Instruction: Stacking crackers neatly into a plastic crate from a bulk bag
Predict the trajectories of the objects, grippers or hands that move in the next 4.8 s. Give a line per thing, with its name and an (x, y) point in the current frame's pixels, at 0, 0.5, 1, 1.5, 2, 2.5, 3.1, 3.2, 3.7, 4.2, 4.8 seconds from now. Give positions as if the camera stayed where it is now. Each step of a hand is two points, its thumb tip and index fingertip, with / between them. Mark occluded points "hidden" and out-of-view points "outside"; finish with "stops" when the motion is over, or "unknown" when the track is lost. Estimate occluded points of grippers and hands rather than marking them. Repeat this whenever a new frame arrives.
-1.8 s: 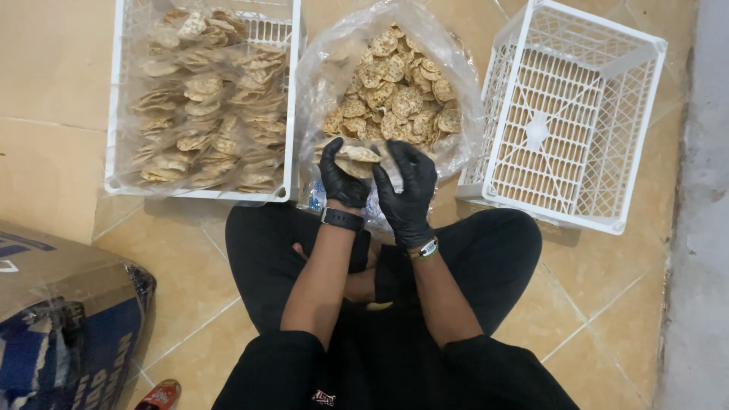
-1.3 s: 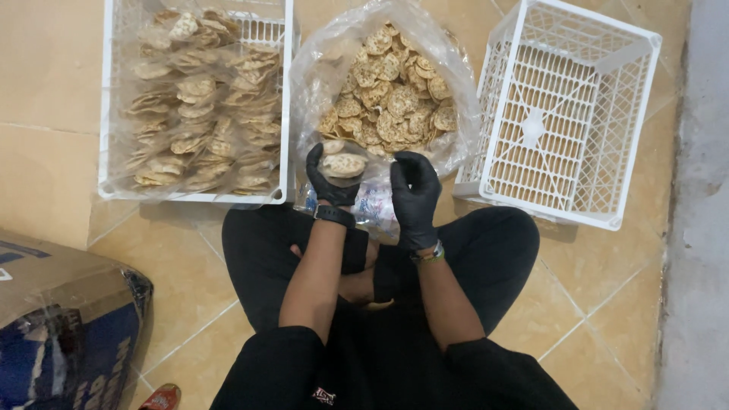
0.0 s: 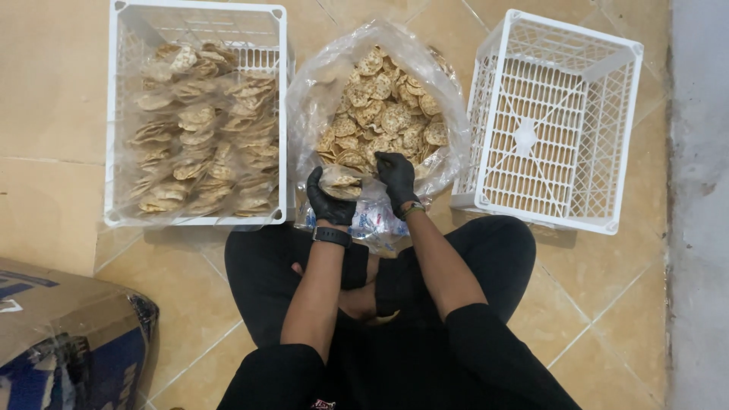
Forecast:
small clear packet of crackers: (341, 182) (340, 181) (349, 180) (348, 179) (341, 184) (302, 167) (216, 73) (211, 57) (226, 58) (220, 55) hidden
left hand: (319, 167)/(333, 161) (317, 165)/(334, 159) (329, 163)/(343, 161) (333, 164)/(347, 160) (315, 159)/(337, 155) (270, 134)/(303, 126) (204, 106)/(230, 101) (197, 108)/(222, 99) (196, 124)/(208, 109) (258, 155)/(248, 148) (260, 220)/(259, 213)
right hand: (376, 159)/(376, 151) (386, 165)/(396, 159) (379, 181)/(375, 181) (353, 200)/(363, 178) (368, 218)/(404, 156) (313, 199)/(315, 148) (220, 83)/(225, 49) (220, 67)/(219, 30) (246, 65)/(243, 63) (252, 142)/(252, 134) (274, 217)/(274, 204)

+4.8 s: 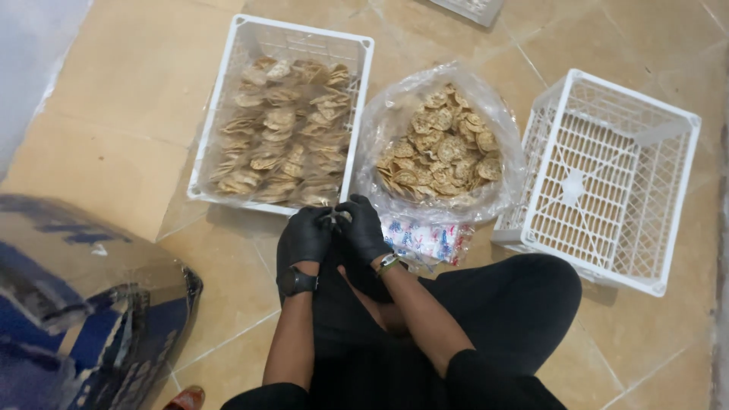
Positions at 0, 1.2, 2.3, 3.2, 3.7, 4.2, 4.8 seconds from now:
white crate of cracker packets: (282, 118) (287, 126) outside stops
empty white plastic crate: (601, 180) (601, 180) (601, 180) (608, 176) (610, 174) (637, 164) (585, 98)
left hand: (330, 214)/(330, 208) (284, 219)/(284, 202) (330, 147)/(332, 134) (463, 216)/(461, 203) (484, 216)/(483, 205) (518, 212)/(508, 199) (471, 184)/(459, 161)
right hand: (335, 217)/(337, 205) (335, 224)/(332, 208) (333, 136)/(334, 130) (541, 222)/(539, 243) (523, 219)/(529, 233) (535, 222)/(545, 231) (491, 208)/(500, 214)

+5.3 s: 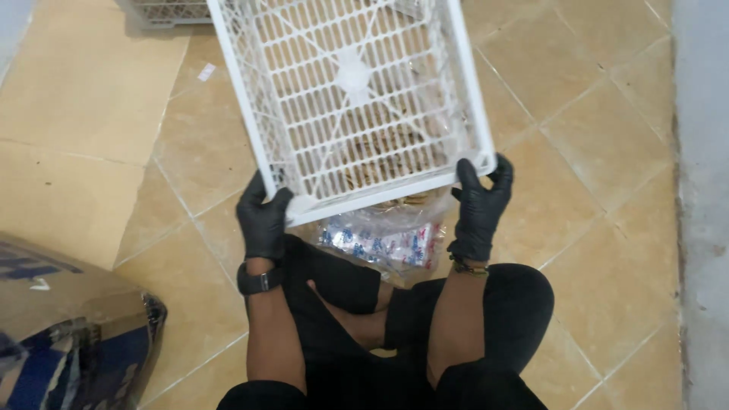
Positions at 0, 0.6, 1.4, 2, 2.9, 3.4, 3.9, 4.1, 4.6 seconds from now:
empty white plastic crate: (353, 82) (230, 123) (235, 124) (241, 126) (242, 135) (247, 137) (233, 136) stops
left hand: (294, 190)/(269, 168) (282, 204)/(265, 193) (267, 207)/(267, 203) (282, 204)/(279, 194) (313, 210)/(321, 200) (332, 220)/(341, 216) (321, 224)/(321, 217) (328, 227)/(326, 212) (365, 256)/(372, 227)
right hand: (462, 160)/(492, 157) (335, 192)/(353, 190) (298, 206)/(319, 208) (315, 213)/(324, 218) (391, 215)/(391, 221) (416, 217)/(416, 214) (384, 245)/(392, 238) (409, 233)/(405, 234) (395, 232)/(396, 229)

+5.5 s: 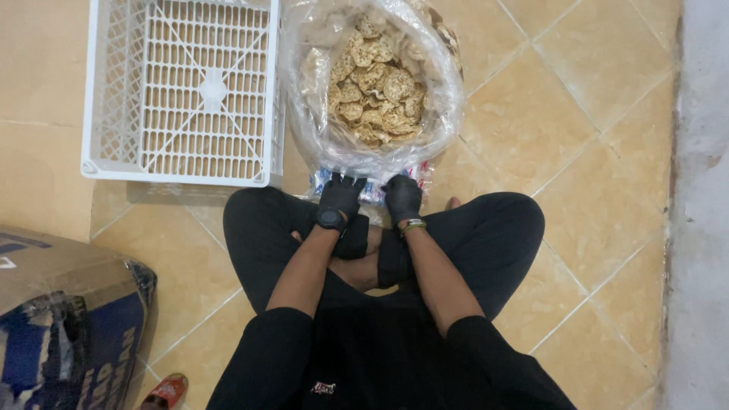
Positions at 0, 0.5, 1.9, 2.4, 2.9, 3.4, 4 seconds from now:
large clear bulk bag of crackers: (374, 82) (374, 82) (374, 82) (374, 82) (374, 82) (375, 89) (367, 95)
small empty clear plastic bag: hidden hidden (387, 161) (387, 160) (385, 159) (373, 175) (370, 182)
left hand: (357, 203)/(364, 178) (359, 201)/(360, 175) (387, 150)/(388, 148) (371, 144)/(380, 149) (365, 145)/(364, 137) (358, 165)/(359, 149) (340, 176)/(345, 169)
right hand: (383, 183)/(388, 181) (402, 173)/(405, 172) (412, 160)/(397, 160) (403, 163)/(405, 167) (401, 167)/(405, 163) (377, 178)/(399, 144) (391, 187)/(394, 189)

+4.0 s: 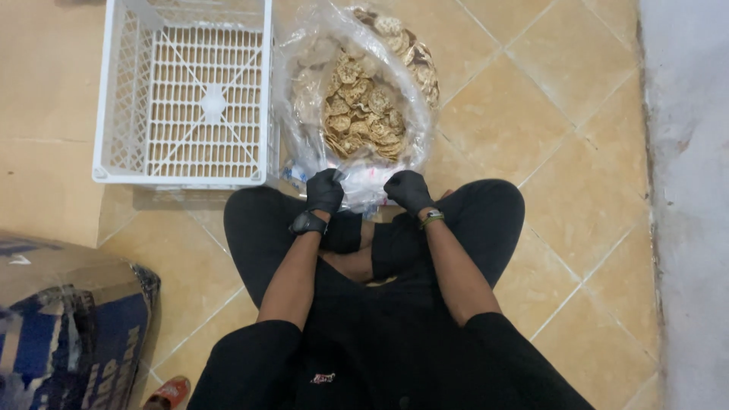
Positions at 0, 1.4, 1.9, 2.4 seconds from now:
small empty clear plastic bag: (364, 182) (377, 126) (367, 137) (368, 135)
left hand: (336, 177)/(340, 171) (359, 151)/(368, 128) (339, 146)/(330, 124) (336, 153)/(346, 113)
right hand: (383, 185)/(387, 188) (368, 140)/(376, 123) (399, 140)/(392, 136) (381, 151)/(390, 153)

